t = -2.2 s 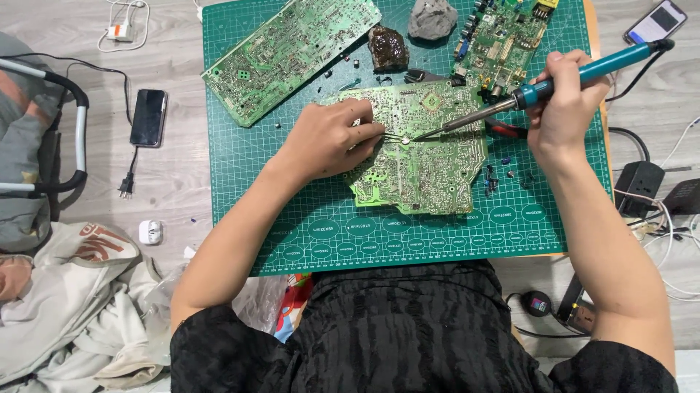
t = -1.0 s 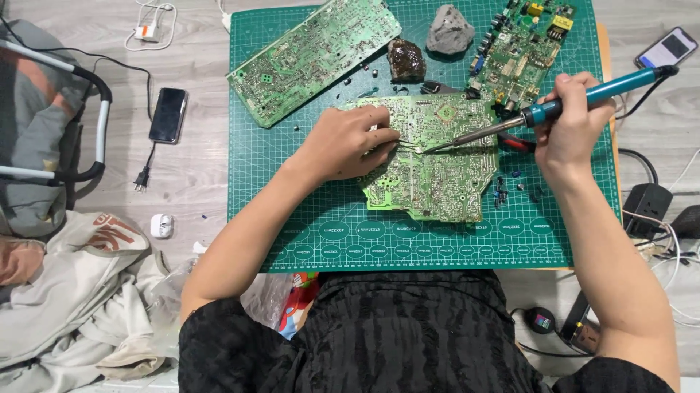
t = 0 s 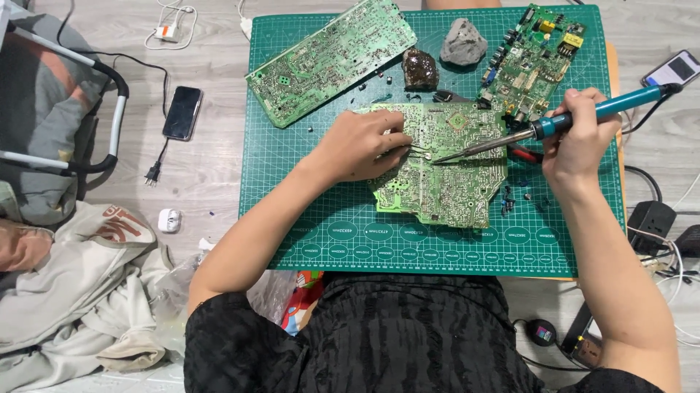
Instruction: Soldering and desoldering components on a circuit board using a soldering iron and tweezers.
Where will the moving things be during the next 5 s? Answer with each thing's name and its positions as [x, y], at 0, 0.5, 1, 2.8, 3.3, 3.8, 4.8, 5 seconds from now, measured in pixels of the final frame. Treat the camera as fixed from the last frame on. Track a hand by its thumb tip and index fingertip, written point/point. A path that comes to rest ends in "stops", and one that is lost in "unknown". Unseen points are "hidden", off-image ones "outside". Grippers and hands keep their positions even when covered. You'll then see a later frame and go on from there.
teal soldering iron: [550, 127] [560, 124] [577, 89] [602, 91] [592, 91] [590, 93] [553, 118] [558, 116]
metal tweezers: [396, 145] [397, 141] [386, 133] [391, 147] [391, 147] [391, 147] [398, 137] [402, 134]
left hand: [400, 144]/[405, 141] [400, 141]/[406, 138] [386, 138]/[395, 129] unknown
right hand: [573, 92]/[575, 107] [585, 89]/[588, 102] [623, 76]/[598, 88] [654, 70]/[626, 82] [637, 69]/[607, 85] [629, 73]/[609, 89] [583, 80]/[561, 107] [589, 79]/[566, 106]

